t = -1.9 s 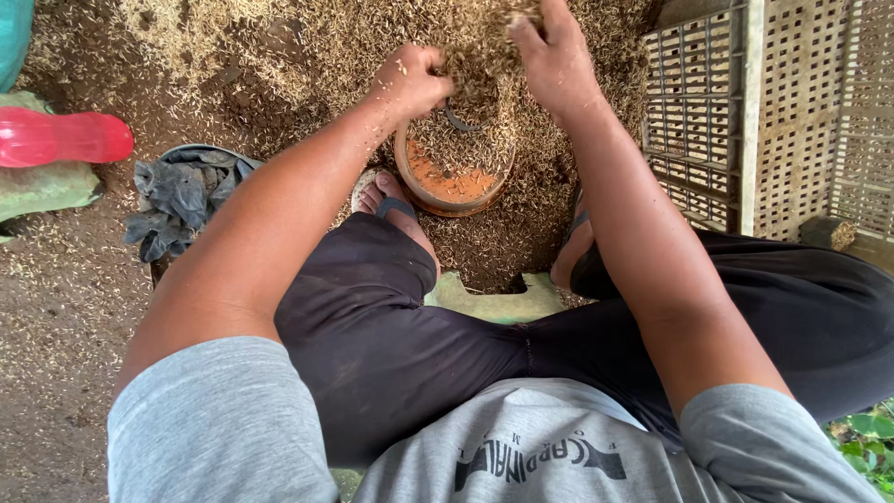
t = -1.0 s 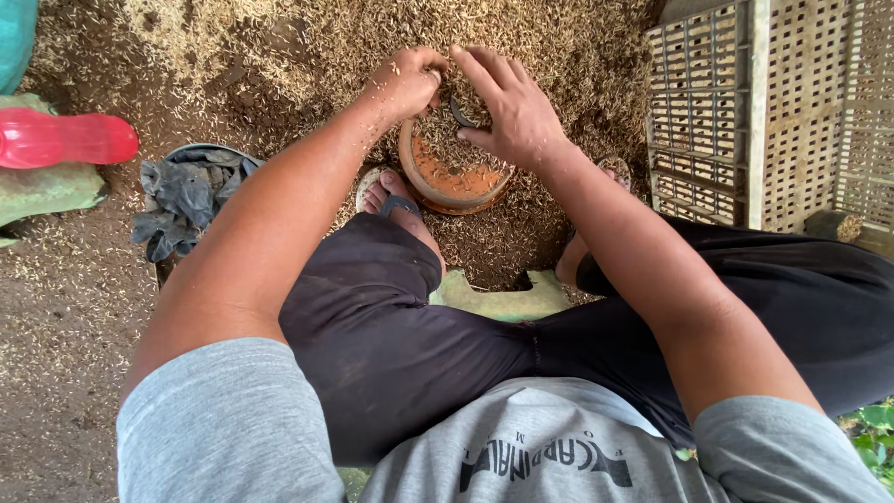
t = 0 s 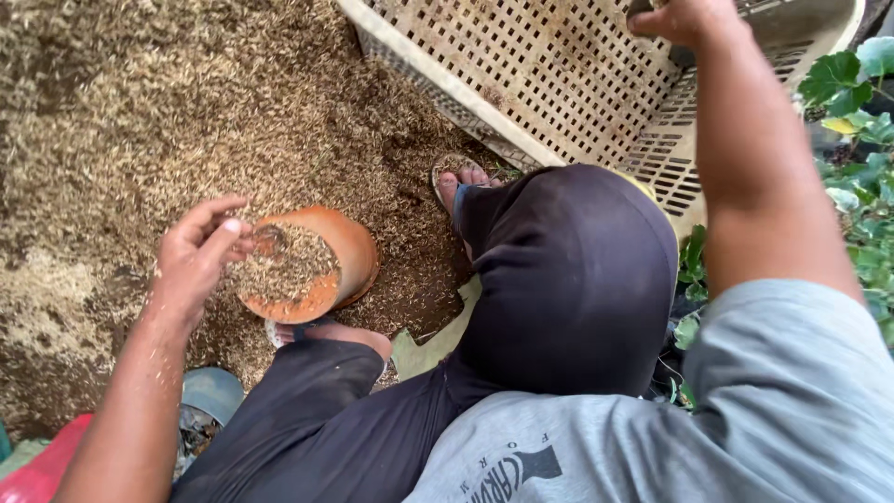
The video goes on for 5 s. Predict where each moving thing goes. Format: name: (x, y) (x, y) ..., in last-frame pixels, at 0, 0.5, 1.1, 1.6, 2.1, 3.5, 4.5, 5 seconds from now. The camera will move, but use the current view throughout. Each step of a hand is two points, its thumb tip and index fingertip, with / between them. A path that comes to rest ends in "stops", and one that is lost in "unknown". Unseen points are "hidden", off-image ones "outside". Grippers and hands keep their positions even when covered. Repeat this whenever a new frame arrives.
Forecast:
small black plastic planting bag: (648, 14) outside (674, 27) stops
small black plastic planting bag: hidden hidden hidden hidden hidden (210, 217) (250, 208) (293, 222)
left hand: (237, 224)/(244, 200) (229, 218)/(235, 199) (241, 224)/(246, 209) (147, 281)/(155, 295) (169, 412)/(159, 404) (190, 213)/(194, 219) (237, 221)/(230, 199) (271, 215)/(280, 218)
right hand: (636, 29)/outside (653, 18)/outside outside (293, 189)/(303, 156) (285, 251)/(275, 230) (209, 219)/(220, 213) (256, 197)/(240, 180) (288, 126)/(288, 77)

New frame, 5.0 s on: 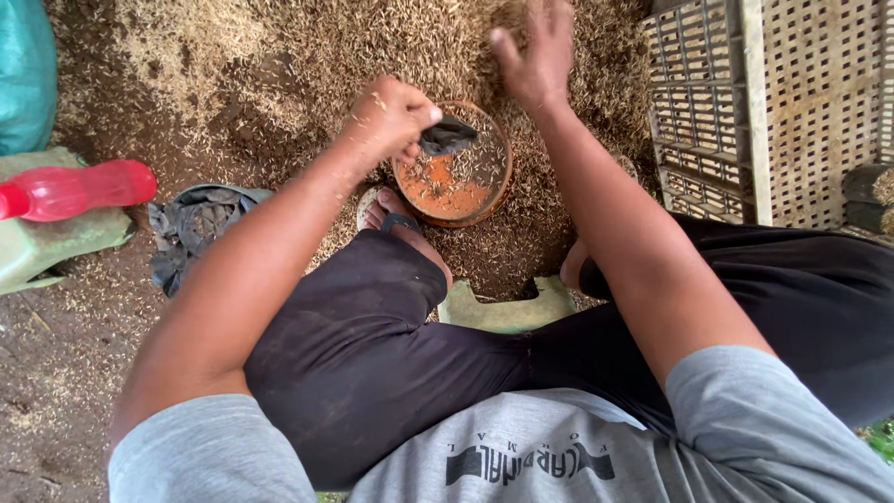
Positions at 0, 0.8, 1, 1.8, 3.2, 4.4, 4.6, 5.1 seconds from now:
small black plastic planting bag: (447, 136) (451, 155) (454, 140) (463, 126) (460, 134) (473, 142) (468, 133) (458, 129)
left hand: (434, 117)/(435, 124) (449, 141)/(449, 135) (446, 123)/(434, 124) (445, 117)/(428, 102) (434, 139)/(432, 152) (455, 114)/(448, 122) (438, 119)/(424, 105) (429, 122)/(426, 116)
right hand: (489, 41)/outside (549, 3)/(537, 13) (598, 28)/(570, 40) (504, 33)/(461, 9) (451, 75)/(503, 12) (537, 15)/outside (506, 21)/outside (478, 120)/(438, 70)

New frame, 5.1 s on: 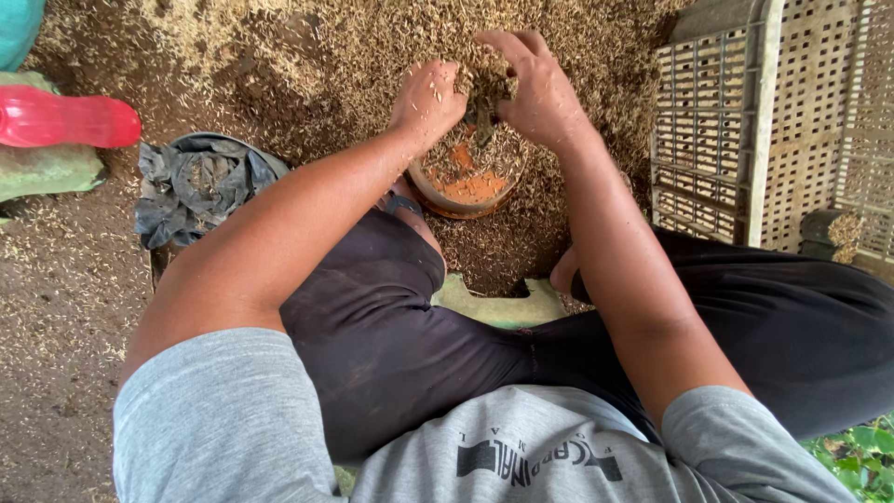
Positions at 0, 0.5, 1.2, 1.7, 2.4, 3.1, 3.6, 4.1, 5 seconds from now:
left hand: (454, 99)/(452, 93) (460, 97)/(451, 86) (469, 84)/(452, 97) (465, 88)/(451, 104) (457, 108)/(438, 134) (473, 114)/(439, 133) (486, 106)/(476, 158) (479, 89)/(462, 98) (456, 95)/(467, 89)
right hand: (510, 103)/(483, 45) (497, 142)/(483, 122) (489, 124)/(516, 133) (500, 84)/(511, 67) (480, 95)/(472, 74) outside (492, 43)/outside (592, 12)/(562, 15) (503, 94)/(506, 85)

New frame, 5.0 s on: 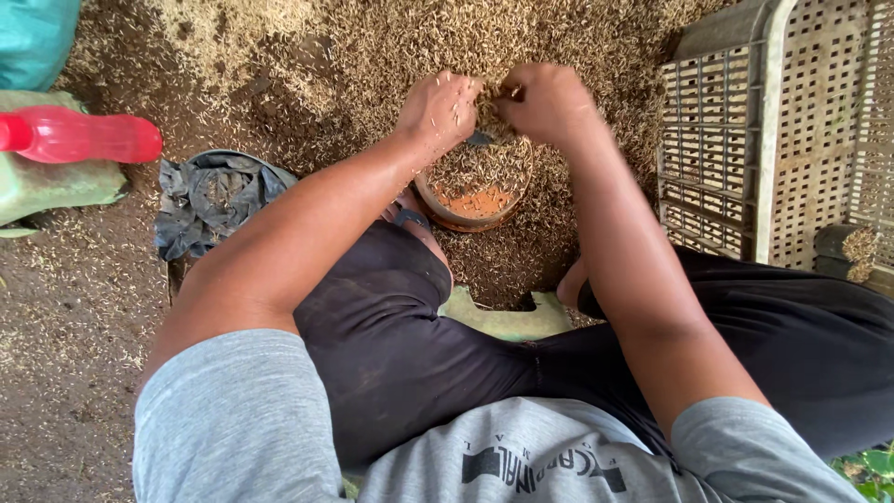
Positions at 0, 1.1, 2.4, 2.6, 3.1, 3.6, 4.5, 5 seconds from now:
left hand: (460, 104)/(471, 99) (461, 121)/(454, 130) (449, 65)/(452, 75) (449, 96)/(428, 112) (393, 30)/(389, 50) (477, 102)/(469, 74) (492, 112)/(486, 72) (449, 85)/(450, 71)
right hand: (506, 104)/(509, 95) (507, 31)/outside (521, 86)/(529, 52) (509, 95)/(520, 58) (481, 111)/(511, 52) (525, 55)/(532, 33) (491, 64)/(521, 31) (514, 30)/(528, 23)

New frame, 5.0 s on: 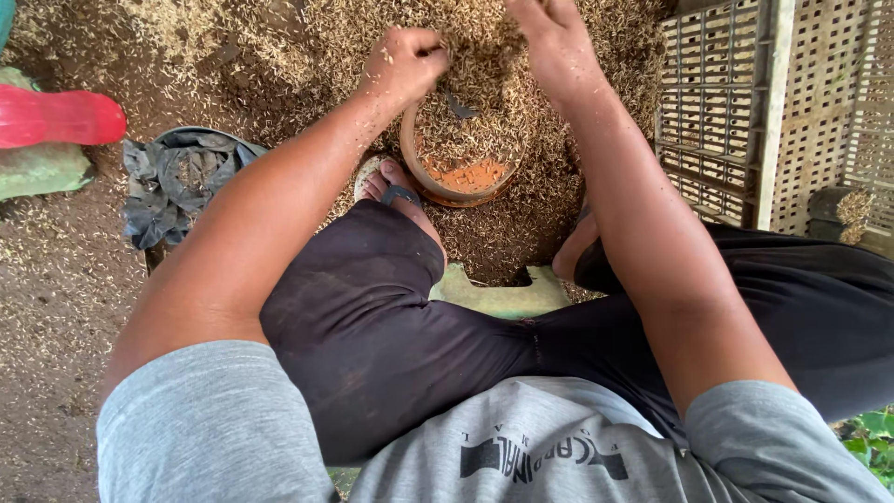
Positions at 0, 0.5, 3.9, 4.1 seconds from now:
small black plastic planting bag: (468, 91) (466, 94) (836, 166) (836, 166)
left hand: (445, 61)/(445, 45) (452, 79)/(459, 70) (423, 41)/(408, 58) (445, 20)/(414, 63)
right hand: outside (457, 127)/(468, 58) unknown

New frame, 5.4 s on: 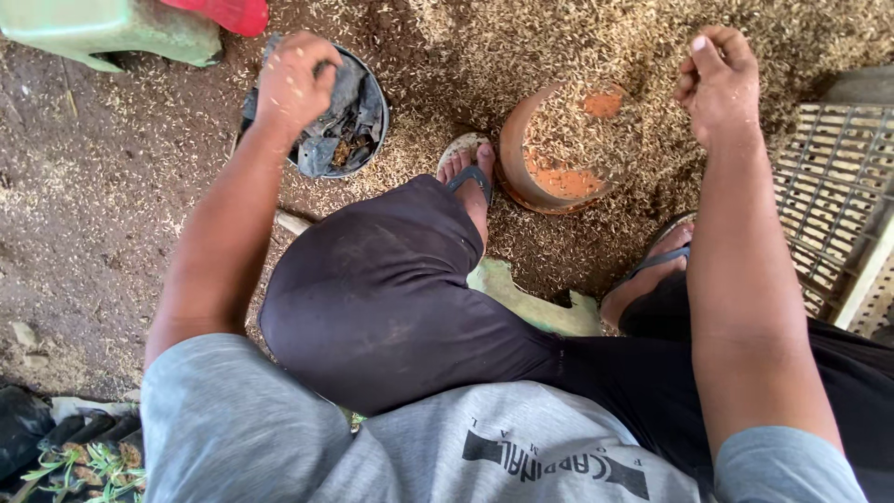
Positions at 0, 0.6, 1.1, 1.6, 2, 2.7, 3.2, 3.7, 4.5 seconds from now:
small black plastic planting bag: hidden (541, 42) (604, 60) (610, 99) (609, 134) (618, 98) (605, 110) (602, 93) (614, 96)
left hand: (334, 71)/(338, 68) outside/(536, 4) (590, 42)/(598, 35) (604, 72)/(604, 81) (606, 116)/(628, 136) (608, 84)/(617, 91) (602, 76)/(606, 89) (593, 81)/(580, 63) (589, 106)/(577, 96)
right hand: (702, 42)/(693, 44) outside (623, 54)/(622, 16) (670, 12)/outside (618, 40)/outside (806, 28)/(743, 3) (747, 43)/(719, 25) (637, 78)/(663, 64) (634, 101)/(641, 69)

